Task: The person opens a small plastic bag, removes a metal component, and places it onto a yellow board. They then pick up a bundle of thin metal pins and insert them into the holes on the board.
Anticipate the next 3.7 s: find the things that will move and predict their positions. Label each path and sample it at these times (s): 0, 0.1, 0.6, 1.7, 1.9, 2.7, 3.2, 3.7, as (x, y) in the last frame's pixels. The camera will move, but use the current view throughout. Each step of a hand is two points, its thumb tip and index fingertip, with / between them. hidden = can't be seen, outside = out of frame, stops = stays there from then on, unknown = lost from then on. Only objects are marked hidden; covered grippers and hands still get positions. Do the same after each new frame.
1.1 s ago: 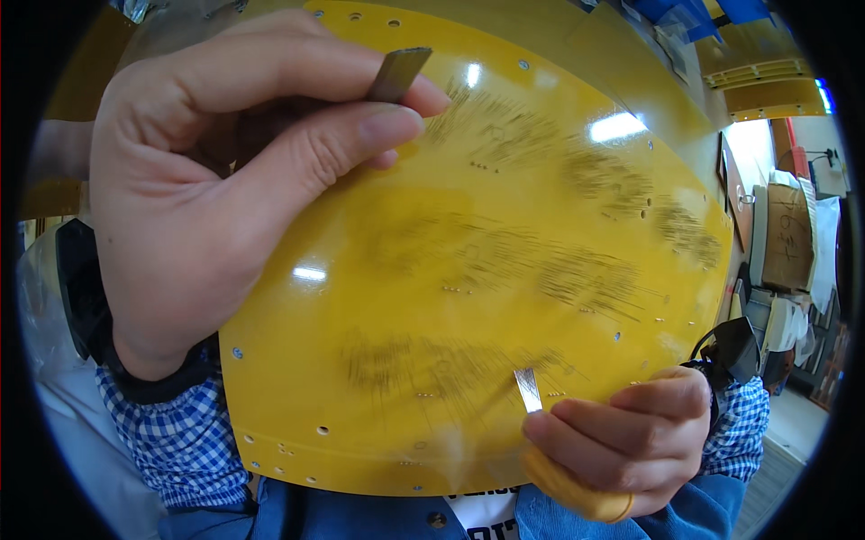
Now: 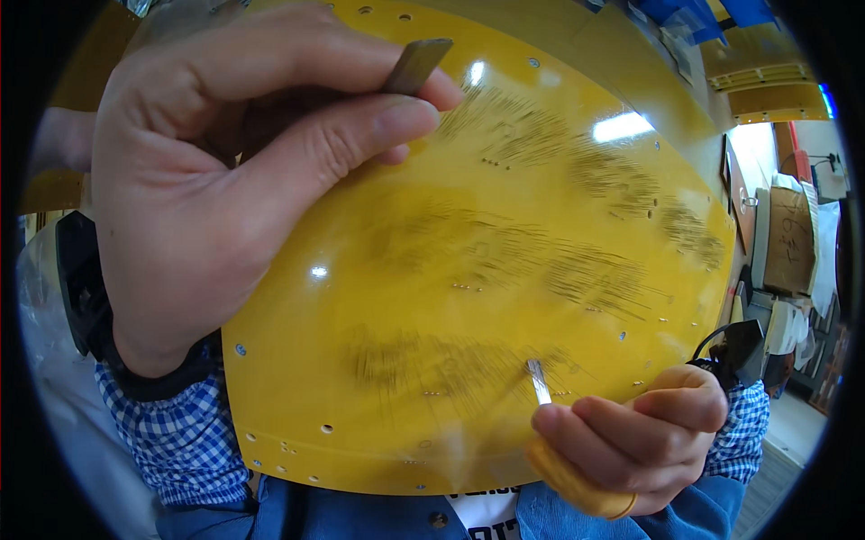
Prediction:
small bunch of shiny metal pins: (539, 382) (544, 371) (543, 394) (547, 375) (542, 397) (526, 408) (535, 391) (528, 423)
left hand: (375, 127)/(388, 121) (393, 118)/(409, 112) (377, 136)/(393, 117) (362, 127)/(380, 110) (360, 131)/(382, 112) (357, 143)/(384, 117) (365, 143)/(389, 121) (375, 139)/(395, 113)
right hand: (561, 433)/(543, 446) (563, 428)/(540, 443) (566, 453)/(551, 454) (568, 428)/(552, 430) (575, 453)/(561, 453) (563, 455)/(546, 459) (551, 440)/(533, 446) (558, 475)/(540, 474)

